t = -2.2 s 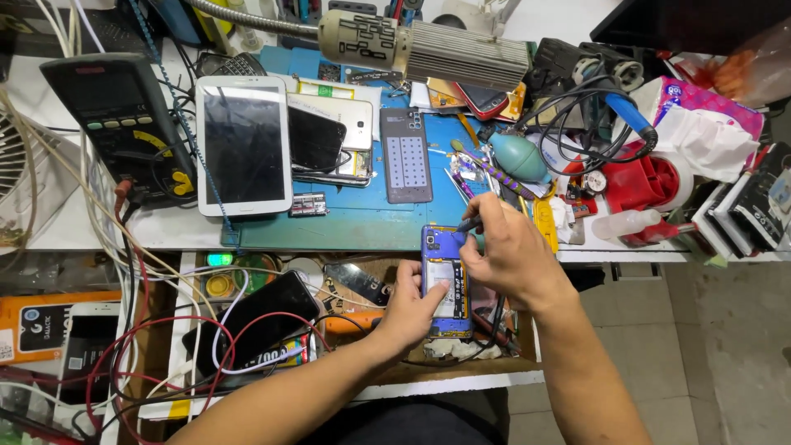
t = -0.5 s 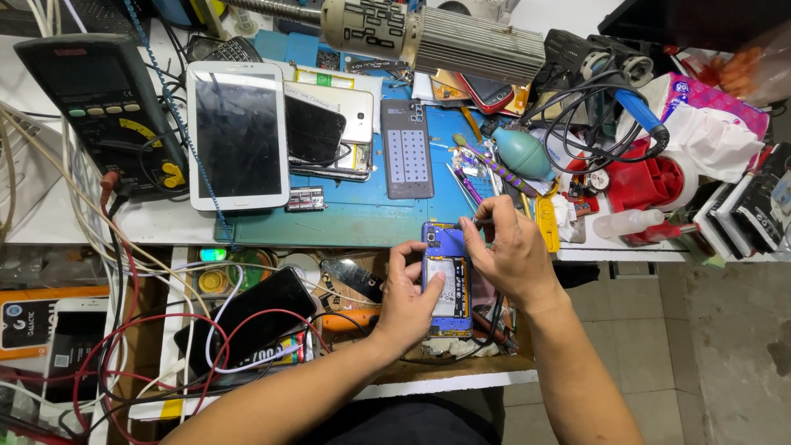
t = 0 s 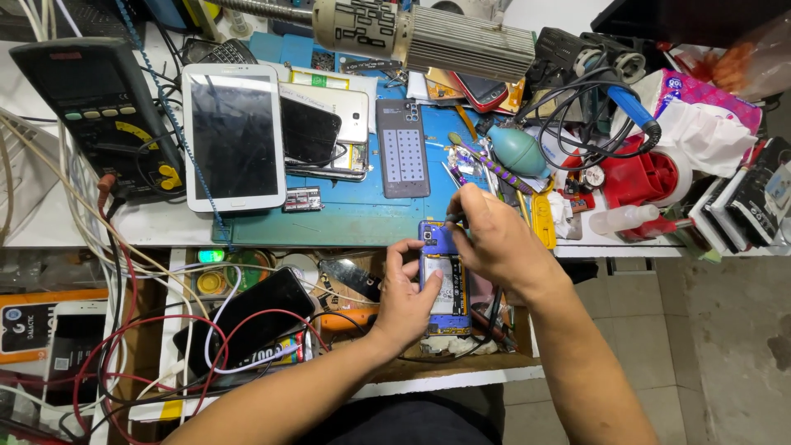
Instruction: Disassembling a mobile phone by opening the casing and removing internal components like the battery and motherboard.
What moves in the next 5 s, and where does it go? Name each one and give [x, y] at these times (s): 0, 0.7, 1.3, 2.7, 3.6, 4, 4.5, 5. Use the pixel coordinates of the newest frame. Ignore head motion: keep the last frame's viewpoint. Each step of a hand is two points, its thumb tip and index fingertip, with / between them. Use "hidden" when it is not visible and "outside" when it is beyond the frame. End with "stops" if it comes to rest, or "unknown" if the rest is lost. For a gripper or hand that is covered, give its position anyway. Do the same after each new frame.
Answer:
black precision screwdriver: [456, 218] [463, 213] [482, 215] [493, 213] [490, 213] [492, 212] [468, 213] [453, 210]
right hand: [449, 229]/[454, 217] [445, 222]/[468, 205] [464, 215]/[483, 211] [479, 212]/[494, 210] [489, 223]/[499, 208] [488, 224]/[500, 208] [451, 209]/[467, 210] [438, 211]/[451, 209]

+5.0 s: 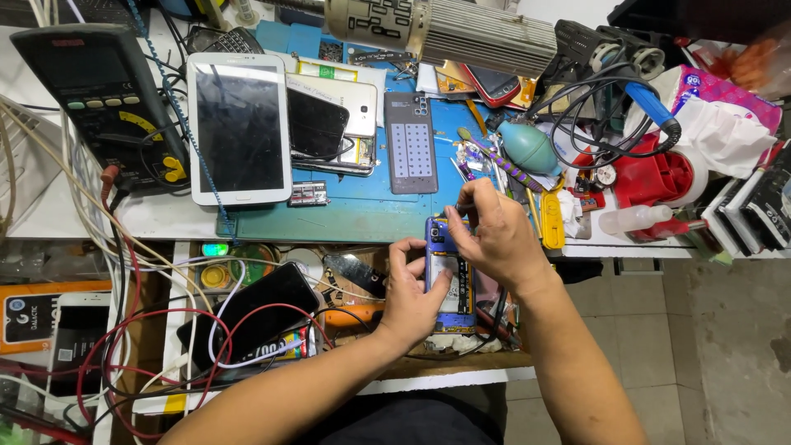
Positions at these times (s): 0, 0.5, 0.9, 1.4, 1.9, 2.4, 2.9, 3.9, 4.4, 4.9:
black precision screwdriver: [463, 209] [453, 202] [453, 206] [448, 205] [451, 206] [465, 205] [467, 227] [447, 241] [447, 239] [460, 236]
right hand: [448, 209]/[462, 208] [435, 198]/[455, 195] [442, 210]/[450, 201] [427, 212]/[452, 194] [454, 217]/[454, 202] [445, 203]/[466, 198] [453, 224]/[463, 225] [429, 245]/[449, 236] [439, 248]/[447, 236] [447, 235]/[456, 232]

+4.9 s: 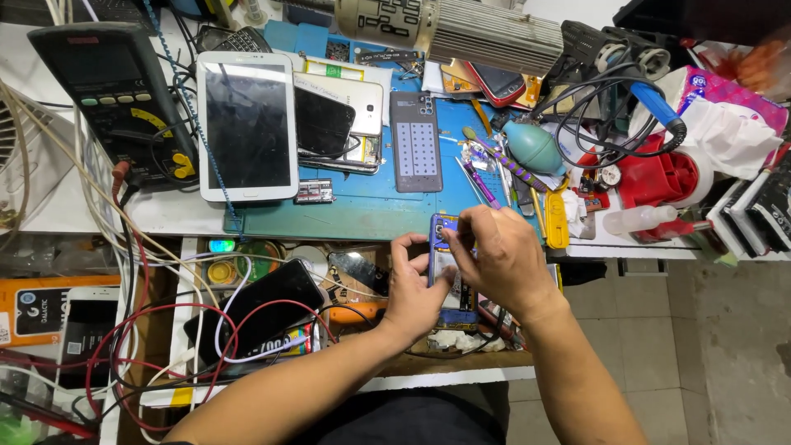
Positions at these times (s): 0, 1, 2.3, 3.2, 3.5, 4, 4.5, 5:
black precision screwdriver: [465, 234] [477, 232] [469, 232] [479, 230] [491, 230] [510, 235] [507, 237] [499, 239]
right hand: [451, 232]/[461, 229] [466, 232]/[476, 230] [464, 238]/[468, 229] [459, 230]/[476, 227] [471, 228]/[486, 228] [495, 233]/[511, 232] [488, 235]/[507, 242] [485, 247]/[494, 239]

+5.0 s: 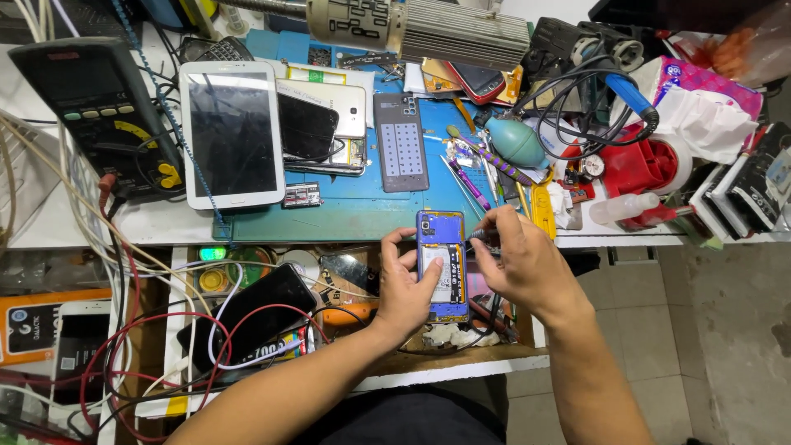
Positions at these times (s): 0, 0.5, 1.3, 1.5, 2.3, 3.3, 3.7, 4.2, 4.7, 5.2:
black precision screwdriver: [484, 234] [486, 231] [496, 229] [489, 229] [492, 232] [498, 210] [498, 209] [500, 205] [494, 203] [491, 209]
right hand: [472, 243]/[480, 234] [480, 240]/[485, 231] [480, 229]/[498, 227] [479, 240]/[495, 225] [475, 234]/[499, 226] [484, 210]/[502, 208] [485, 209]/[501, 207] [486, 201]/[501, 201] [477, 210]/[499, 197] [476, 207]/[491, 208]

